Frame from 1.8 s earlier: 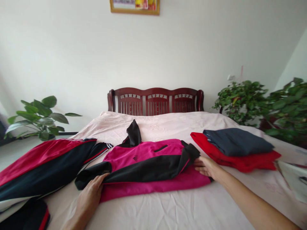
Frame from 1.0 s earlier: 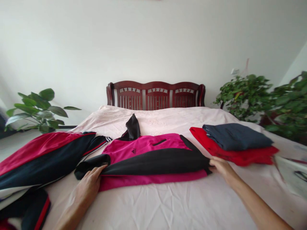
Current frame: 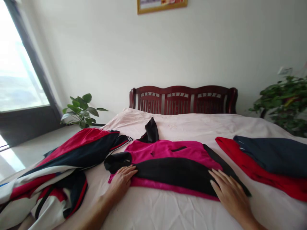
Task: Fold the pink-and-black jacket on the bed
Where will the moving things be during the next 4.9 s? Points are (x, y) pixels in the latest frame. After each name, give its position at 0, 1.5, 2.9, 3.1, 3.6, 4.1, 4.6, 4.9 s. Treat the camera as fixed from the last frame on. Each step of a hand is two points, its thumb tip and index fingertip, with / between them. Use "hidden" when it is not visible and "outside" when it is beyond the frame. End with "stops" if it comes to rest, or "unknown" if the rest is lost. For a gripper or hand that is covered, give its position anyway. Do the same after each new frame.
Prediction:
pink-and-black jacket: (167, 166) (167, 166) (166, 164) (167, 170) (169, 177) stops
left hand: (129, 178)/(139, 171) (124, 183)/(138, 172) (115, 181)/(130, 170) (111, 187)/(125, 181) (141, 199)/(148, 186) (149, 204)/(160, 183) (153, 208)/(159, 182) (151, 205)/(157, 184)
right hand: (212, 182)/(209, 171) (213, 182)/(208, 172) (238, 193)/(216, 182) (256, 212)/(227, 198) (212, 191)/(201, 174) (212, 199)/(204, 180) (188, 156)/(186, 149) (194, 156)/(195, 150)

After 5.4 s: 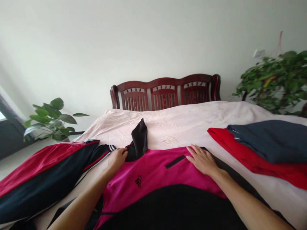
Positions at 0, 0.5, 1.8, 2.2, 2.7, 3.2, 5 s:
pink-and-black jacket: (161, 188) (160, 187) (160, 188) (160, 187) (159, 185) (159, 187) (158, 196)
left hand: (128, 152)/(128, 151) (133, 143)/(132, 144) (119, 150)/(119, 147) (146, 148)/(150, 147) (143, 152)/(143, 152) (142, 153)/(145, 153) (138, 224)/(160, 207)
right hand: (188, 156)/(188, 147) (187, 154)/(187, 147) (195, 153)/(190, 144) (193, 144)/(189, 144) (199, 142)/(199, 143) (195, 146)/(192, 146) (173, 151)/(170, 149)

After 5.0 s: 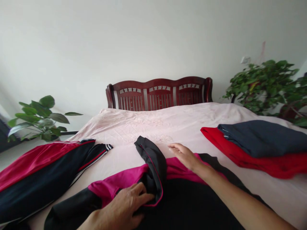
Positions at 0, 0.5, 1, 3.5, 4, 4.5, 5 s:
pink-and-black jacket: (156, 190) (153, 189) (155, 189) (156, 196) (156, 193) (158, 193) (160, 197)
left hand: (138, 217)/(158, 201) (116, 187)/(128, 183) (115, 162)/(118, 161) (119, 175)/(112, 181) (117, 174)/(113, 178) (116, 168)/(116, 166) (140, 185)/(146, 177)
right hand: (170, 148)/(167, 146) (158, 141)/(157, 142) (199, 177)/(199, 170) (208, 151)/(207, 153) (199, 153)/(201, 155) (203, 149)/(205, 150) (182, 179)/(173, 168)

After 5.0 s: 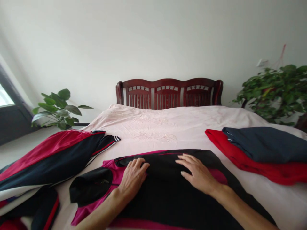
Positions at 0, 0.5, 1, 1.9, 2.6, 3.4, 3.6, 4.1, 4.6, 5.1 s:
left hand: (144, 173)/(149, 167) (142, 166)/(149, 163) (148, 175)/(155, 169) (142, 170)/(144, 160) (137, 191)/(138, 183) (136, 206)/(139, 205) (141, 178)/(146, 167) (161, 175)/(160, 174) (138, 172)/(138, 171) (124, 165)/(128, 160)
right hand: (182, 172)/(175, 162) (199, 164)/(188, 152) (202, 148)/(201, 149) (209, 150)/(204, 148) (191, 172)/(188, 161) (190, 194)/(191, 192) (193, 197)/(189, 189) (192, 193)/(187, 178) (175, 172)/(171, 164) (172, 174)/(168, 167)

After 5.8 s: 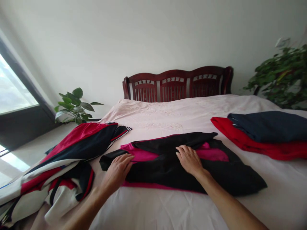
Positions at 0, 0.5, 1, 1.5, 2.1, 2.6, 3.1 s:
left hand: (130, 162)/(133, 157) (126, 169)/(131, 161) (126, 170)/(132, 162) (171, 155)/(172, 151) (171, 157)/(173, 154) (169, 159)/(172, 156) (169, 159)/(172, 157)
right hand: (177, 152)/(175, 148) (194, 159)/(190, 151) (224, 165)/(220, 161) (224, 160)/(222, 161) (213, 139)/(209, 134) (213, 128)/(211, 128) (213, 130)/(207, 127)

